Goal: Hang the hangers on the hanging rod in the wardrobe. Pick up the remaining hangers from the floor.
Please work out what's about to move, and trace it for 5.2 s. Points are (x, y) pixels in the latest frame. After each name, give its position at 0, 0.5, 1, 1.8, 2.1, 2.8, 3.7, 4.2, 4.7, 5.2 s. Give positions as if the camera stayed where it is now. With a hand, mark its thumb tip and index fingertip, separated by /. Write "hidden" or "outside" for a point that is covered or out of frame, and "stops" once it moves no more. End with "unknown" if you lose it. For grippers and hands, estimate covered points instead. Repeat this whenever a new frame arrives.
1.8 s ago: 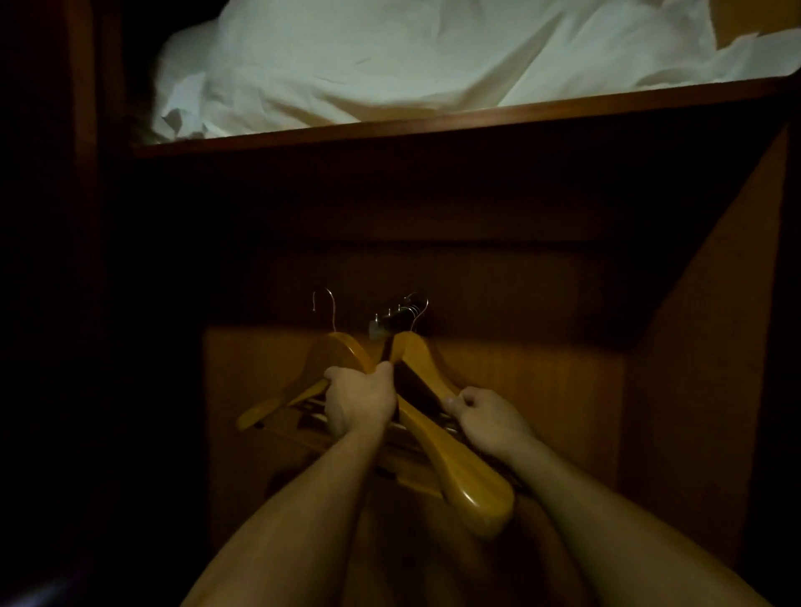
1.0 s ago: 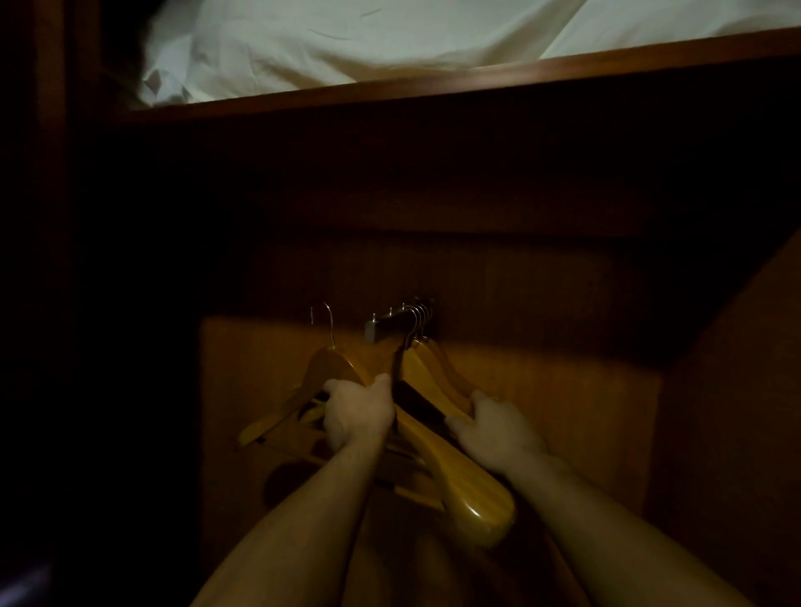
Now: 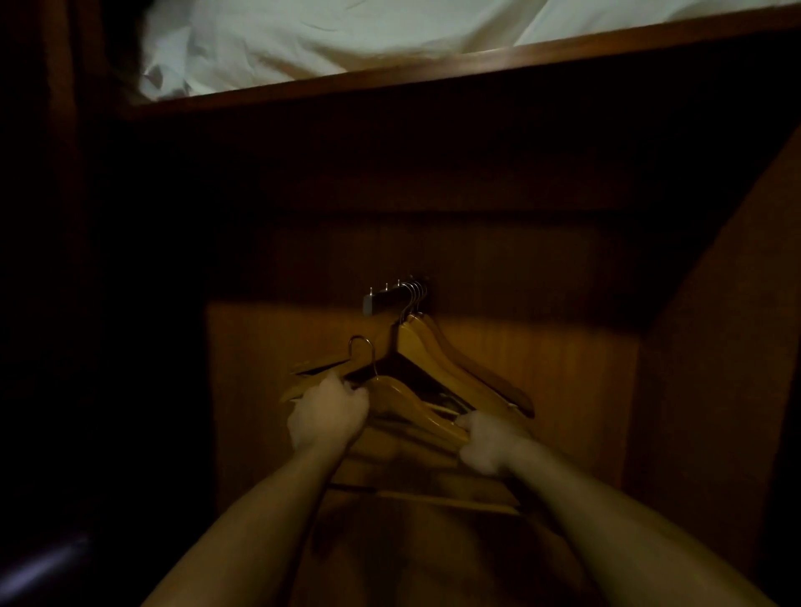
wide-shouldered wooden hanger: (386, 395) (404, 388) (413, 348) (397, 341) (399, 341) (388, 343) hidden hidden hidden hidden
left hand: (357, 383)/(349, 393) (351, 413)/(348, 397) (364, 386)/(363, 367) (342, 372)/(343, 363) (348, 377)/(338, 365) (303, 403)/(282, 388) outside unknown
right hand: (460, 451)/(446, 430) (476, 489)/(462, 455) (481, 450)/(473, 433) (433, 399)/(441, 408) (448, 392)/(467, 396) (358, 394)/(368, 369) outside unknown

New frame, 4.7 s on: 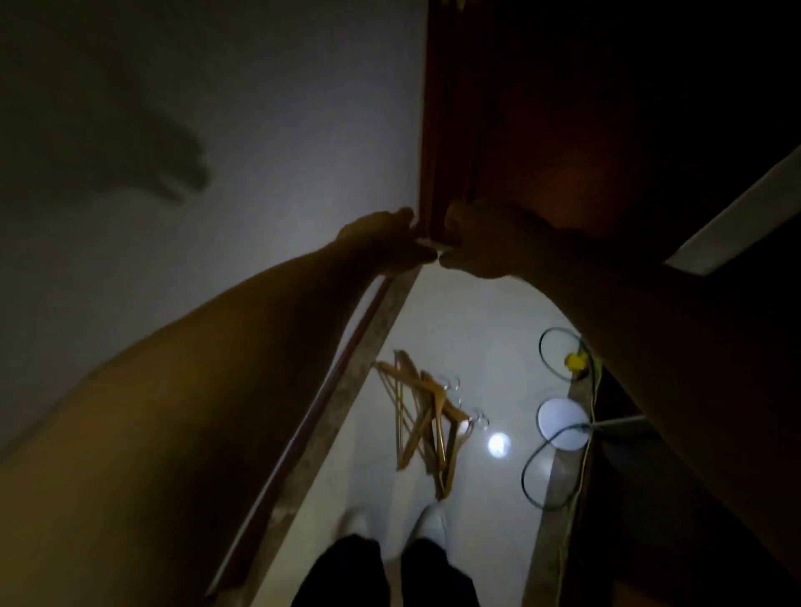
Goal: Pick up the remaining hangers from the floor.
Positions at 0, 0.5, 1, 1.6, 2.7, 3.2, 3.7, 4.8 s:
wide-shouldered wooden hanger: (434, 390) (434, 390) (434, 390) (434, 390) (434, 390) (436, 391) (429, 384) (440, 369)
slim wooden hanger: (457, 418) (457, 418) (457, 418) (457, 418) (461, 417) (463, 415) (465, 411) (473, 401)
left hand: (435, 250)/(410, 212) (411, 348)/(396, 327) (415, 405)/(401, 389) (422, 433)/(415, 424) (445, 420)/(434, 422) (437, 419)/(433, 422) (426, 405)/(421, 409) (432, 389)/(427, 403)
right hand: (445, 251)/(452, 228) (417, 351)/(428, 334) (415, 412)/(422, 405) (421, 442)/(429, 442) (449, 441)/(453, 447) (450, 451)/(456, 452) (454, 441)/(458, 447) (481, 424)/(473, 444)

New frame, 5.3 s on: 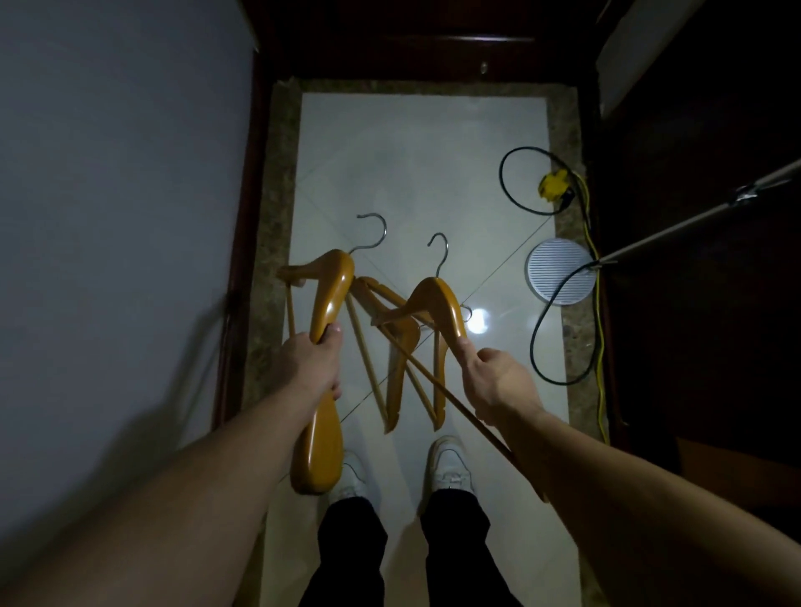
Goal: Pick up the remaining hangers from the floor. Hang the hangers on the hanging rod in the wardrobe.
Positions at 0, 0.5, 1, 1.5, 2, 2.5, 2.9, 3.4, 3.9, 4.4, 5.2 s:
wide-shouldered wooden hanger: (333, 272) (348, 195) outside hidden hidden hidden hidden hidden hidden hidden hidden
slim wooden hanger: (433, 298) (454, 223) outside hidden hidden hidden hidden hidden hidden hidden hidden
left hand: (333, 319)/(337, 350) (343, 261)/(346, 301) outside unknown
right hand: (462, 331)/(464, 375) (501, 284)/(483, 315) outside/(630, 37) unknown

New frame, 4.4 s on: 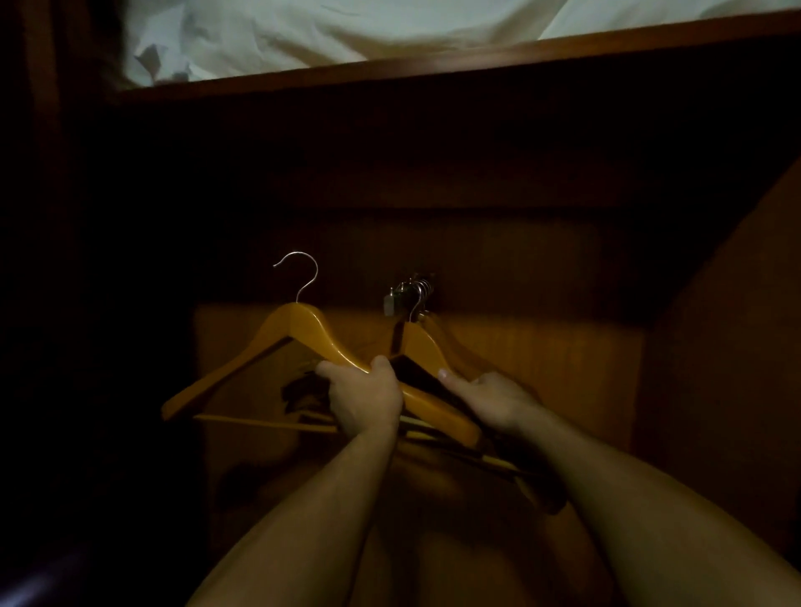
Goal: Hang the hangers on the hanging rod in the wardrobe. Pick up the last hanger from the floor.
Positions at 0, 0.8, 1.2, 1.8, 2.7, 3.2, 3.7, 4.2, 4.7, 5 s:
wide-shouldered wooden hanger: (298, 322) (323, 329) (372, 336) (416, 361) (407, 352) (402, 356) (383, 365) (383, 365) hidden hidden
left hand: (375, 358)/(343, 358) (396, 357)/(377, 367) (387, 379)/(381, 389) (356, 398)/(349, 381) (348, 390)/(346, 385) (338, 411)/(322, 379) (268, 439)/(247, 382) outside unknown
right hand: (438, 368)/(454, 401) (426, 417)/(439, 380) (473, 455)/(468, 432) (530, 480)/(523, 464) (490, 442)/(503, 432) (475, 428)/(493, 398) (346, 445)/(364, 399) outside/(55, 480) unknown

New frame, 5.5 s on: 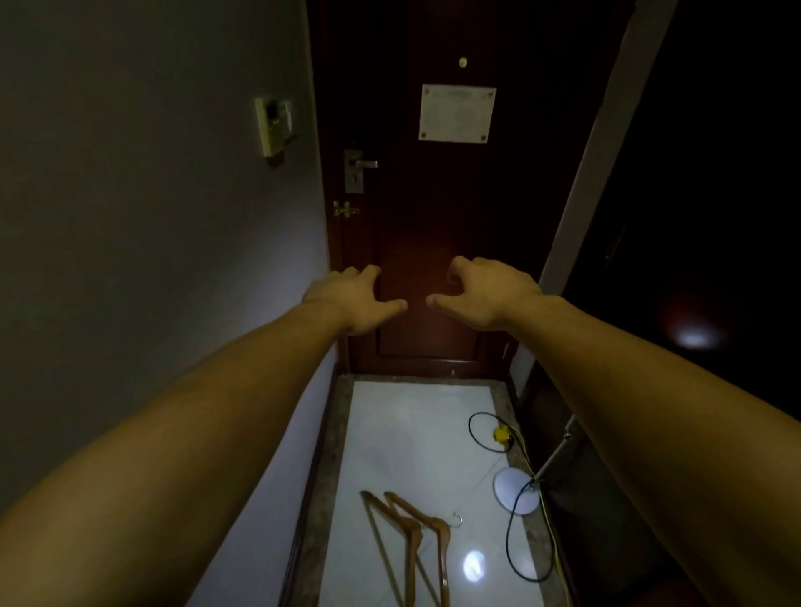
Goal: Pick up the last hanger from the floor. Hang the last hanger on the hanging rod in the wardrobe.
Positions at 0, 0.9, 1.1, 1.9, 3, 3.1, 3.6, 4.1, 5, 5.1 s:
slim notched wooden hanger: (439, 528) (439, 528) (439, 528) (439, 528) (442, 524) (442, 524) (445, 490) (457, 397) (635, 228) (688, 225)
slim notched wooden hanger: (412, 529) (412, 529) (412, 529) (412, 529) (415, 528) (415, 527) (419, 493) (437, 399) (594, 221) (638, 207)
left hand: (405, 301)/(374, 264) (432, 336)/(403, 328) (427, 352)/(402, 344) (422, 454)/(407, 451) (423, 547)/(407, 540) (421, 547)/(408, 541) (425, 512)/(419, 512) (445, 417)/(437, 418) (611, 247)/(602, 256) (660, 236)/(648, 247)
right hand: (425, 297)/(450, 271) (438, 338)/(446, 332) (435, 356)/(445, 353) (436, 464)/(447, 465) (436, 552)/(445, 554) (436, 552)/(444, 552) (439, 519)/(443, 518) (448, 427)/(450, 428) (615, 278)/(611, 280) (659, 275)/(656, 284)

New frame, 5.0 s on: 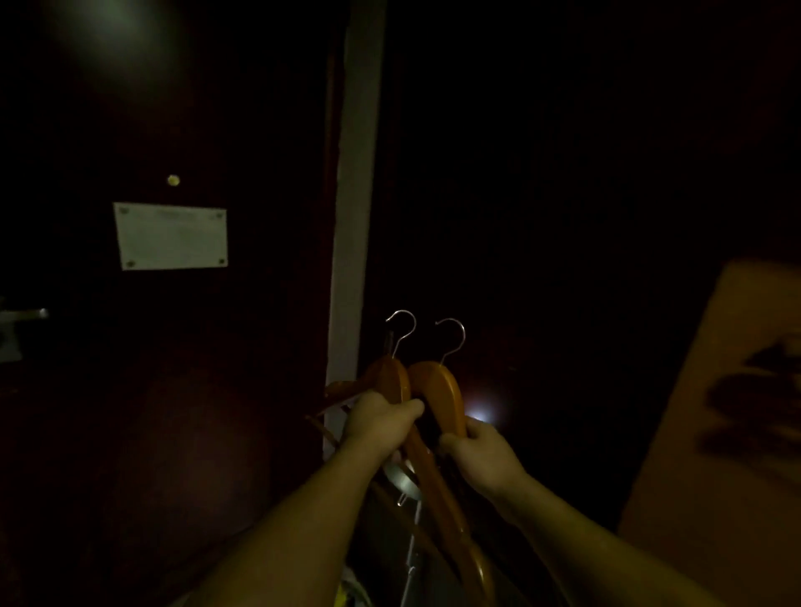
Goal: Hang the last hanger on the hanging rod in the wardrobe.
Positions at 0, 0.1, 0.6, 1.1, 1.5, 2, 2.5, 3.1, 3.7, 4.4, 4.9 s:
slim notched wooden hanger: (434, 380) (482, 374) outside outside outside outside outside stops
slim notched wooden hanger: (390, 378) (431, 361) outside outside outside outside outside outside outside outside outside
left hand: (419, 406)/(414, 420) (466, 391)/(458, 405) outside outside outside outside outside outside outside outside outside
right hand: (437, 444)/(433, 445) (483, 436)/(480, 443) outside outside outside outside outside outside outside outside outside

